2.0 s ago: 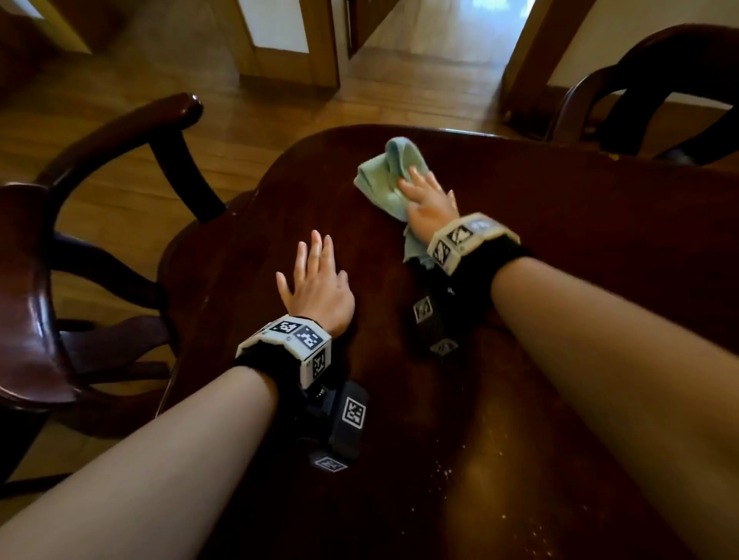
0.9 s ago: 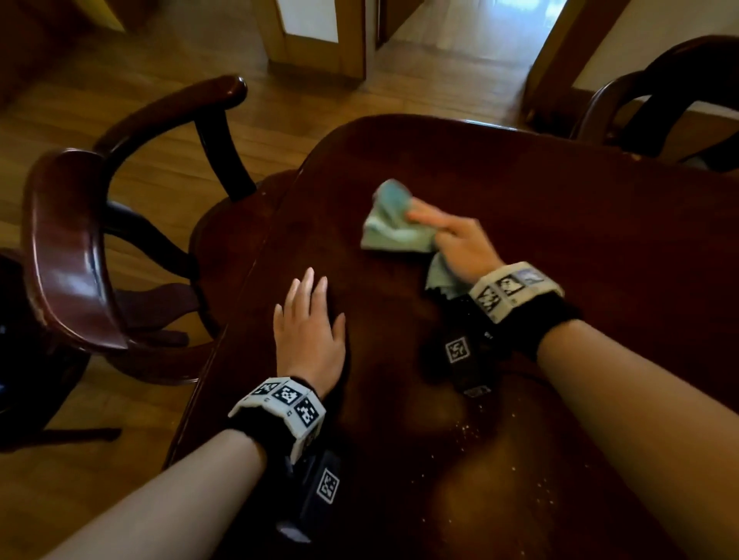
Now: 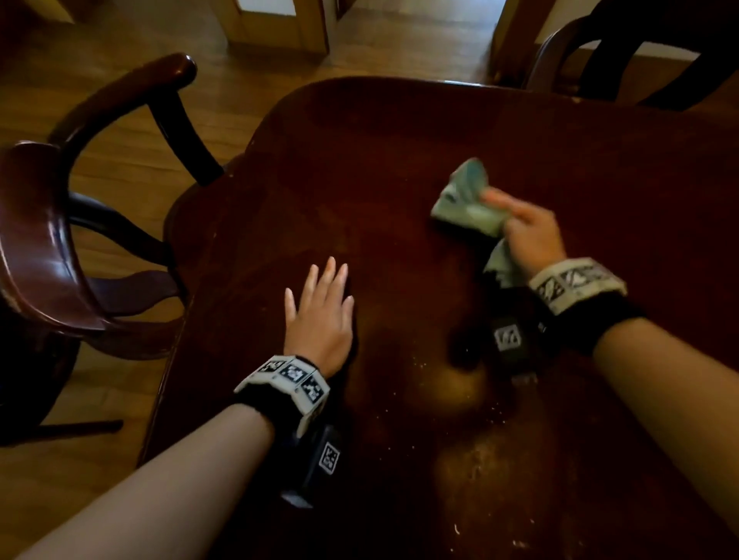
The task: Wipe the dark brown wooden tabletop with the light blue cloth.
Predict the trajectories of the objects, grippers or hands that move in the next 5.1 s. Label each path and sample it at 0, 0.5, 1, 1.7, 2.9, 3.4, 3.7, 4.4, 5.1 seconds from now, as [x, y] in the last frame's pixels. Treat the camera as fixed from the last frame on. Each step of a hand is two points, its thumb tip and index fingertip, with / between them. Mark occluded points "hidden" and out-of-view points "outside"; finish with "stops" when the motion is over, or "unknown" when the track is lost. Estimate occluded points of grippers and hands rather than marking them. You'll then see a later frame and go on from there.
light blue cloth: [476, 211] [384, 269] [524, 220] [578, 181] [425, 460] outside [713, 366] [429, 481] outside
left hand: [347, 294]/[342, 261] [342, 293]/[342, 262] [380, 310]/[375, 276] [421, 277]/[418, 241] [292, 473]/[299, 424] [454, 417]/[452, 372] [443, 418]/[449, 372] [383, 444]/[388, 396] [488, 480]/[497, 432]
right hand: [505, 227]/[483, 196] [392, 284]/[378, 261] [540, 246]/[524, 222] [587, 203]/[579, 185] [449, 495]/[435, 437] outside [703, 391]/[722, 360] [459, 502]/[427, 463] outside

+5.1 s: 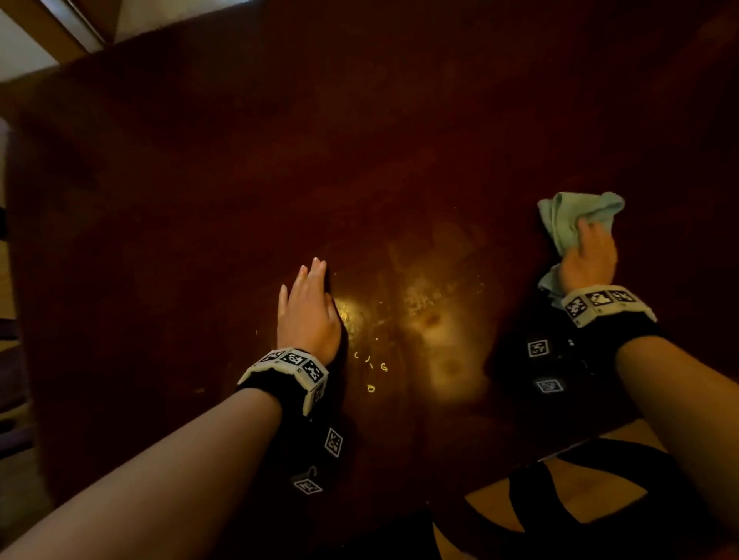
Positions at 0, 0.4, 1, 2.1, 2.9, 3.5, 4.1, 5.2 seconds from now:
light blue cloth: [574, 225] [392, 281] [428, 250] [338, 330] [419, 330] [558, 366] [329, 351] outside
left hand: [325, 288]/[318, 254] [265, 316]/[257, 283] [264, 315]/[265, 282] [204, 378]/[183, 345] [294, 481]/[230, 430] [287, 492]/[217, 449] [177, 508]/[128, 467] outside/[63, 508]
right hand: [582, 246]/[580, 220] [403, 310]/[392, 272] [454, 270]/[443, 230] [371, 345]/[345, 315] [430, 361]/[417, 320] [577, 404]/[591, 359] [347, 381]/[335, 339] outside

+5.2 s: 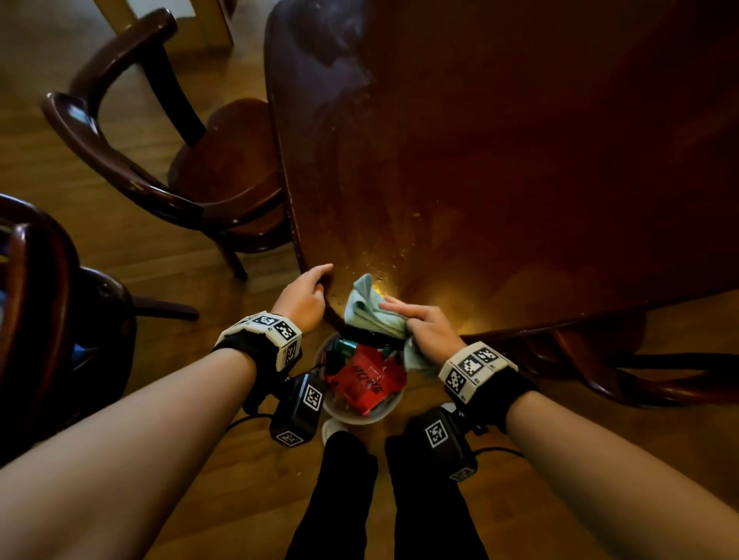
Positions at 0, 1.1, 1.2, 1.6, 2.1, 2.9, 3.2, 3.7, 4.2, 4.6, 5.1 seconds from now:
light blue cloth: [375, 312] [373, 280] [377, 285] [409, 193] [376, 229] [387, 9] outside [283, 100] [322, 209] [412, 77] [337, 51]
left hand: [319, 283]/[330, 263] [318, 260]/[313, 236] [323, 257]/[315, 234] [327, 252]/[311, 224] [318, 225]/[307, 203] [306, 96]/[276, 85] [304, 101]/[268, 87] [295, 153]/[260, 144] [297, 229]/[270, 212] [310, 184]/[277, 184] [304, 186]/[274, 183]
right hand: [408, 324]/[378, 307] [399, 293]/[369, 276] [409, 288]/[378, 275] [421, 214]/[412, 191] [401, 226]/[377, 217] [387, 27]/[391, 14] [327, 10]/outside [301, 106]/[279, 97] [348, 211]/[316, 203] [425, 89]/[421, 68] [352, 66]/[339, 52]

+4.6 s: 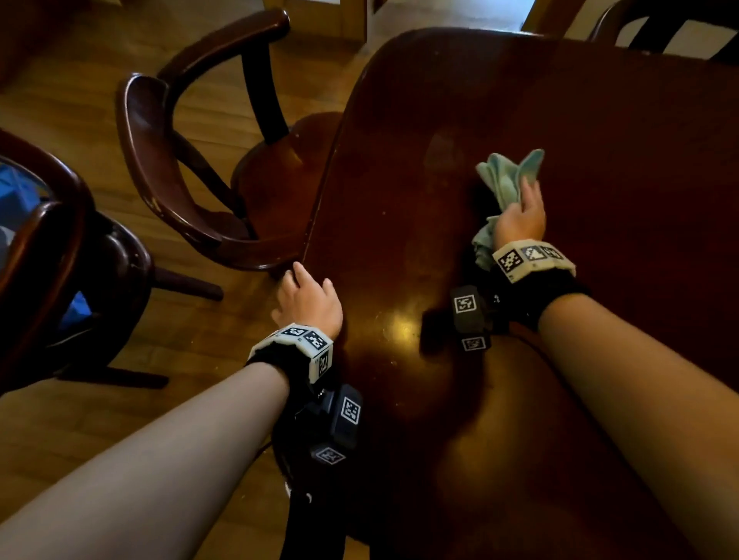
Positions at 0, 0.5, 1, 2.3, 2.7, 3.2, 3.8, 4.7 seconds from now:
light blue cloth: [506, 188] [431, 121] [326, 291] [503, 321] [324, 392] [544, 284] [359, 333] [514, 473]
left hand: [324, 277]/[292, 260] [318, 276]/[290, 257] [249, 343]/[260, 318] [279, 387]/[273, 351] [270, 382]/[273, 352] [296, 381]/[271, 348] [286, 372]/[273, 345] [281, 438]/[272, 399]
right hand: [516, 210]/[522, 179] [441, 144]/[434, 120] [347, 310]/[325, 283] [497, 352]/[510, 318] [350, 417]/[327, 381] [532, 311]/[555, 285] [382, 362]/[360, 328] [526, 518]/[528, 468]

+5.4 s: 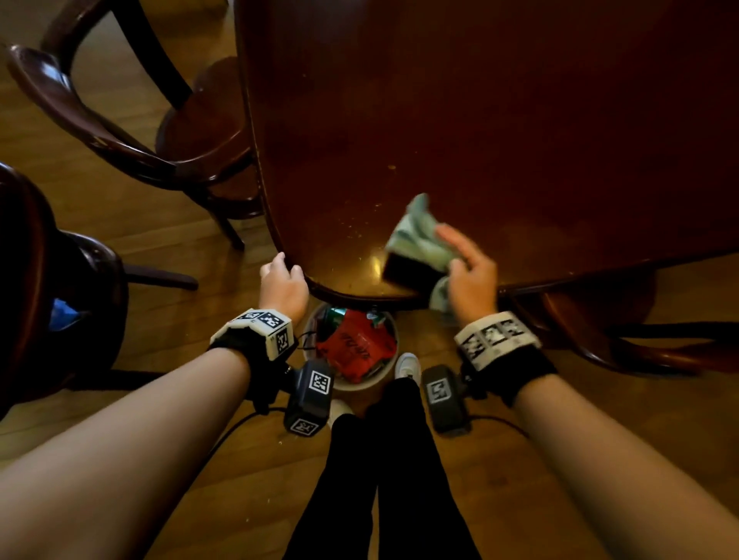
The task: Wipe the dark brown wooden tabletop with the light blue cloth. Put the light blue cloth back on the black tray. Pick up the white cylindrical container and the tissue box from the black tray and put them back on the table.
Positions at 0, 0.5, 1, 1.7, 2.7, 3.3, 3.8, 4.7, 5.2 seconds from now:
light blue cloth: [424, 242] [429, 261] [277, 290] [204, 511] outside outside outside outside outside
left hand: [294, 263]/[279, 250] [278, 280]/[275, 259] [246, 313]/[260, 314] [200, 494]/[211, 483] outside outside outside outside outside
right hand: [452, 267]/[435, 232] [428, 301]/[435, 262] [309, 302]/[282, 283] [217, 426]/[180, 429] outside outside outside outside outside

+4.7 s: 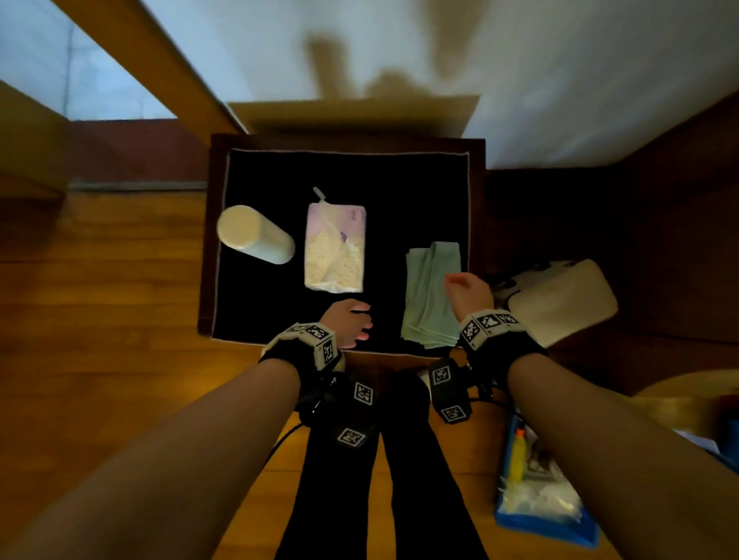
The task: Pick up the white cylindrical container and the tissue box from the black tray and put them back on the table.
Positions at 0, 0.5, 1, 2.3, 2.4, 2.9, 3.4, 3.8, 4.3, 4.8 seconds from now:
white cylindrical container: [255, 234] [255, 234] [261, 231] outside outside outside outside outside outside outside
pink and white tissue pack: [335, 247] [335, 247] [335, 249] outside outside outside outside outside outside outside
left hand: [366, 314]/[375, 324] [273, 260]/[225, 244] [281, 247]/[249, 222] outside outside outside outside outside outside outside
right hand: [449, 284]/[439, 280] [355, 262]/[363, 286] [355, 264]/[364, 270] outside outside outside outside outside outside outside

